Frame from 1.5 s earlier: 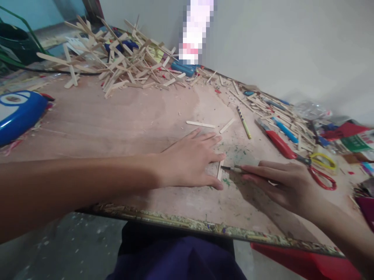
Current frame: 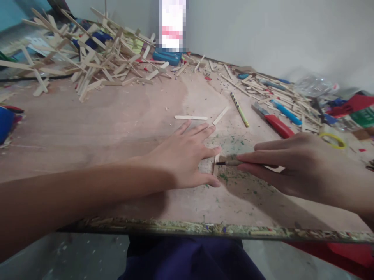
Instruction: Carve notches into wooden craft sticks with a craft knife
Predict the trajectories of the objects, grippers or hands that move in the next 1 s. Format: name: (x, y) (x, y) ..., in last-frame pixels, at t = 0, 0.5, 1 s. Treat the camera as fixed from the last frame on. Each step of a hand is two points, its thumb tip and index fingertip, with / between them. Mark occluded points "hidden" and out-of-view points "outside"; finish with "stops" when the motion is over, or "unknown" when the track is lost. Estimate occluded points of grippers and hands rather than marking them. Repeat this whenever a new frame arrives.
left hand: (221, 186)/(218, 151) (216, 185)/(216, 154) (211, 182)/(216, 150)
right hand: (240, 166)/(243, 174) (244, 159)/(251, 177) unknown

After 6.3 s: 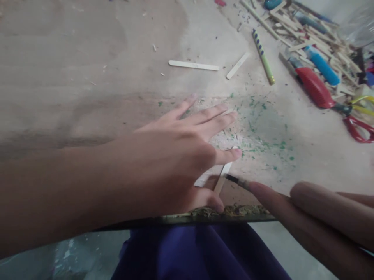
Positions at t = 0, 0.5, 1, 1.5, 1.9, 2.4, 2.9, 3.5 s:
slim craft knife: hidden hidden (241, 184) (238, 183) (243, 183) (243, 184) (246, 182) (266, 180)
wooden craft stick: (224, 173) (224, 173) (224, 173) (224, 173) (224, 173) (224, 173) (224, 173) (208, 171)
left hand: (219, 204)/(231, 156) (222, 202)/(232, 155) (224, 191)/(234, 155) (225, 191)/(232, 156) (221, 191)/(233, 155) (222, 193)/(232, 156) (218, 201)/(229, 156) (200, 144)/(200, 159)

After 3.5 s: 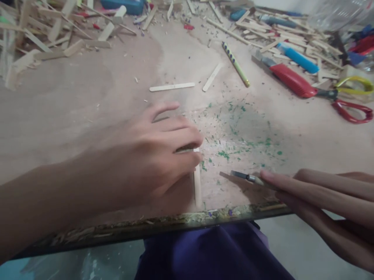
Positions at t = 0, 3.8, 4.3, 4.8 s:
slim craft knife: (252, 178) hidden (229, 186) (229, 181)
wooden craft stick: (197, 177) (209, 181) stops
left hand: (184, 155)/(190, 167) (211, 189)/(219, 169) (210, 191)/(215, 168) (207, 190)/(207, 175)

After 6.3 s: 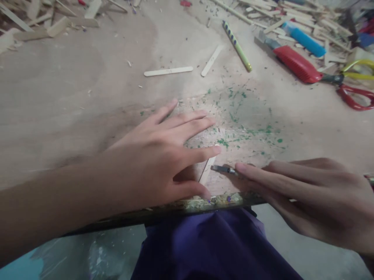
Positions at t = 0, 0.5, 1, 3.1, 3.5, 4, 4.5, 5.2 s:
slim craft knife: (230, 170) (227, 171) (231, 167) hidden (223, 167) (223, 168) (222, 169) (242, 167)
wooden craft stick: (207, 170) (205, 175) (210, 161) (204, 169) (204, 169) (204, 169) (204, 169) (214, 163)
left hand: (207, 183)/(214, 154) (197, 168)/(215, 162) (196, 157)/(201, 164) (209, 176)/(217, 156) (210, 178)/(217, 158) (209, 177)/(218, 159) (210, 178)/(216, 151) (189, 145)/(191, 160)
right hand: (251, 179)/(234, 167) (251, 180)/(227, 169) (261, 179)/(233, 166) unknown

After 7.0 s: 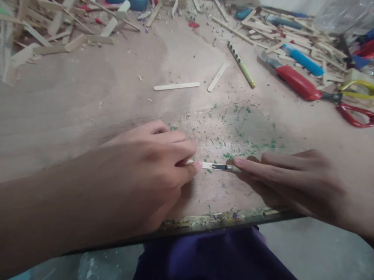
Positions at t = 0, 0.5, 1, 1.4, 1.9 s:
slim craft knife: hidden hidden hidden (231, 163) (224, 167)
left hand: (187, 181)/(178, 189) (187, 182)/(174, 195) (183, 180)/(174, 193) (184, 176)/(173, 189) (184, 170)/(183, 181)

